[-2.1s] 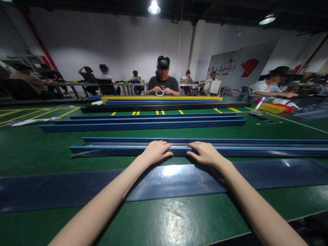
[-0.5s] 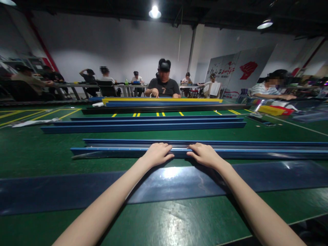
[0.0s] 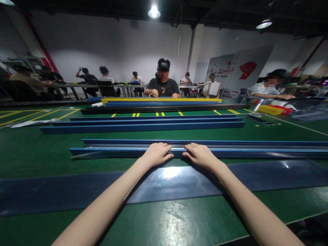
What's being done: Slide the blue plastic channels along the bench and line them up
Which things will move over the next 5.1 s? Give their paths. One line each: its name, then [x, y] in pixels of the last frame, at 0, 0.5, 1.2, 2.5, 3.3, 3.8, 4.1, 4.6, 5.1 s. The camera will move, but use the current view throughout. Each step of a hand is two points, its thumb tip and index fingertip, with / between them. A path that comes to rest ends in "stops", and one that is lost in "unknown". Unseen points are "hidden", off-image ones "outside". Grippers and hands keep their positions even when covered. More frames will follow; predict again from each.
long blue plastic channel: [199, 150] [200, 150] [205, 151] [205, 150] [205, 150] [207, 150] [212, 149] stops
right hand: [183, 153]/[186, 154] [187, 153]/[190, 155] [196, 153]/[200, 155] [187, 155]/[189, 151] [186, 152]/[190, 155] [190, 151]/[197, 155] [199, 150]/[206, 155] stops

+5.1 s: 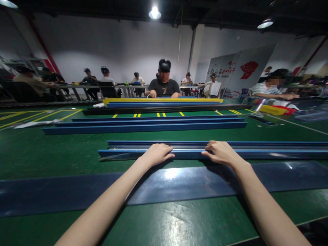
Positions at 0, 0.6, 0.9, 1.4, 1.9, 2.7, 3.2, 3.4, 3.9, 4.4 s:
long blue plastic channel: [214, 151] [215, 151] [215, 151] [215, 151] [215, 151] [215, 151] [216, 152] [218, 152] [222, 151] [221, 151]
right hand: [202, 152]/[209, 156] [194, 154]/[199, 154] [186, 156]/[189, 155] [186, 155]/[188, 152] [186, 155]/[188, 152] [187, 154]/[190, 156] [189, 154]/[194, 157] [194, 154]/[200, 158] [200, 154]/[205, 157] [200, 154]/[204, 157]

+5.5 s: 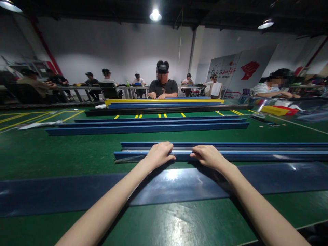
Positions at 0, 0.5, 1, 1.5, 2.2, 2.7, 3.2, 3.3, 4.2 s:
long blue plastic channel: [222, 152] [217, 154] [211, 154] stops
left hand: [175, 158]/[170, 154] [169, 159]/[170, 154] [156, 158]/[154, 154] [151, 157]/[147, 155] [150, 158]/[146, 155] [143, 158]/[142, 154] stops
right hand: [191, 154]/[196, 157] [192, 154]/[197, 158] [184, 155]/[188, 157] [168, 156]/[171, 156] [162, 156]/[165, 155] [163, 158]/[165, 157] stops

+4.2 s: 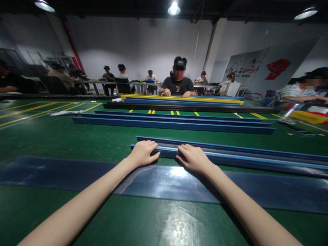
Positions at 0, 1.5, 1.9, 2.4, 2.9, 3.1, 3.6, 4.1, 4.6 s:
long blue plastic channel: [230, 156] [230, 157] [230, 157] [230, 157] [235, 157] stops
left hand: [159, 152]/[156, 151] [160, 153]/[155, 151] [160, 153]/[155, 151] [160, 153]/[155, 151] [161, 152]/[156, 150] [163, 153]/[158, 150] [182, 143]/[180, 143] [193, 144]/[189, 145] [185, 142]/[182, 145]
right hand: [178, 156]/[180, 154] [178, 156]/[180, 154] [178, 156]/[181, 154] [178, 156]/[181, 154] [178, 153]/[180, 154] [178, 153]/[180, 154] [194, 154]/[192, 156] [200, 155]/[201, 157] [210, 150]/[209, 144]

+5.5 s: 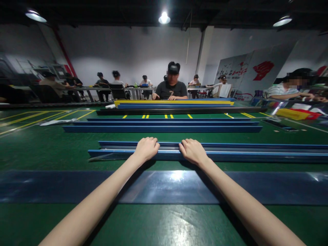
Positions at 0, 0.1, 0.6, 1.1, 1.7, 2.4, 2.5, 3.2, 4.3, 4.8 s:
long blue plastic channel: [208, 152] [206, 152] [201, 151] [196, 151] [184, 151] [177, 147] [177, 146] [175, 143] [170, 141] [170, 141]
left hand: [157, 143]/[156, 145] [162, 143]/[161, 144] [157, 142]/[156, 145] [152, 141]/[149, 146] [167, 142]/[165, 145] [152, 139]/[153, 141] [152, 139]/[152, 140] [152, 134]/[148, 137] [155, 120]/[155, 122] [159, 122]/[155, 126]
right hand: [179, 144]/[183, 148] [176, 144]/[180, 147] [187, 143]/[191, 146] [203, 138]/[206, 145] [182, 139]/[184, 144] [204, 138]/[206, 142] [202, 137]/[204, 141] [186, 133]/[189, 138] [180, 121]/[181, 123] [179, 123]/[179, 126]

